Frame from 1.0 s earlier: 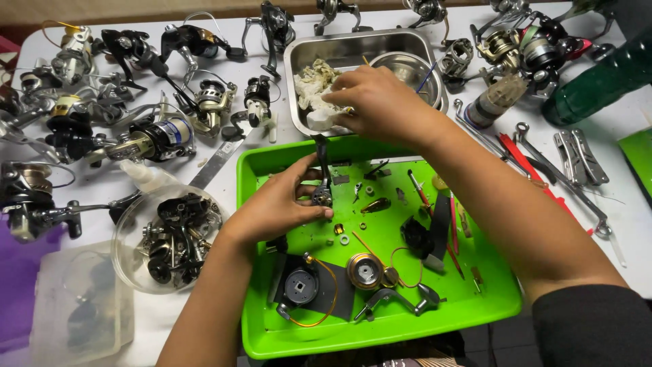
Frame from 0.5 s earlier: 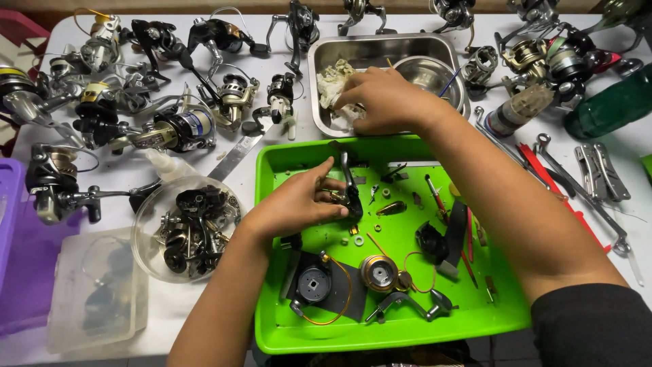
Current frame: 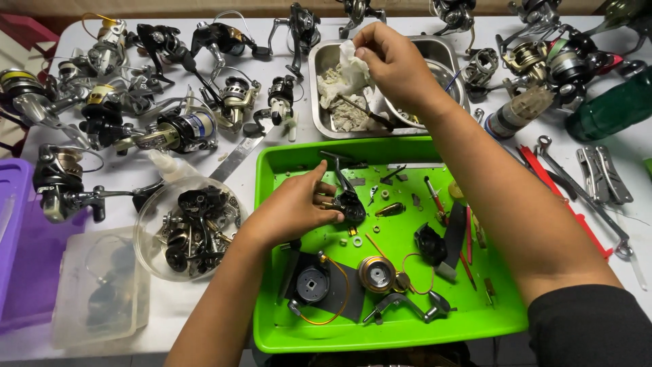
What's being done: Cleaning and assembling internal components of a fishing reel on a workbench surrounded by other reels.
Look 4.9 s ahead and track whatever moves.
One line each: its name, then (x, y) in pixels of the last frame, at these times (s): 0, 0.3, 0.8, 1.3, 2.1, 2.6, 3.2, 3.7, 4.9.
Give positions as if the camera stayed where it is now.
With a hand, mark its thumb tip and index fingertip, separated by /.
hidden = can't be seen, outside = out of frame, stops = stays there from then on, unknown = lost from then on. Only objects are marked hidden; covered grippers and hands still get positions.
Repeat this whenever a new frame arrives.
crumpled white tissue: (351, 69) (373, 71) (358, 142) (388, 50) (291, 124) (303, 80) (316, 26) (307, 21) (333, 49)
left hand: (343, 220)/(327, 159) (352, 177)/(338, 124) (361, 124)/(327, 11) (375, 120)/(349, 40) (350, 135)/(370, 118) (283, 53)/(316, 3) (235, 21)/outside (269, 14)/(319, 13) (341, 56)/(339, 22)
right hand: (358, 53)/(352, 52) (370, 51)/(362, 50) (367, 148)/(351, 127) (396, 73)/(383, 62) (321, 135)/(290, 130) unknown

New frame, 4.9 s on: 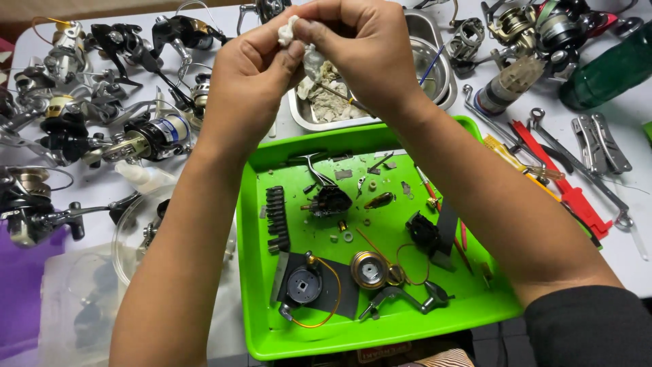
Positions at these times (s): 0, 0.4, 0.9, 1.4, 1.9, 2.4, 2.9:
crumpled white tissue: (294, 37) (296, 26) (329, 35) (311, 18) (318, 23) (313, 16) hidden
left hand: (305, 44)/(300, 4) (304, 32)/(299, 13) (320, 37)/(321, 27) (323, 29)/(333, 17) (337, 39)/(340, 26) (327, 26)/(324, 31) (313, 20)/(292, 13)
right hand: (295, 28)/(293, 12) (309, 31)/(305, 15) (317, 40)/(303, 32) (319, 19)/(320, 15) (335, 13)/(341, 18) (330, 14)/(327, 14) (403, 289)/(379, 267)

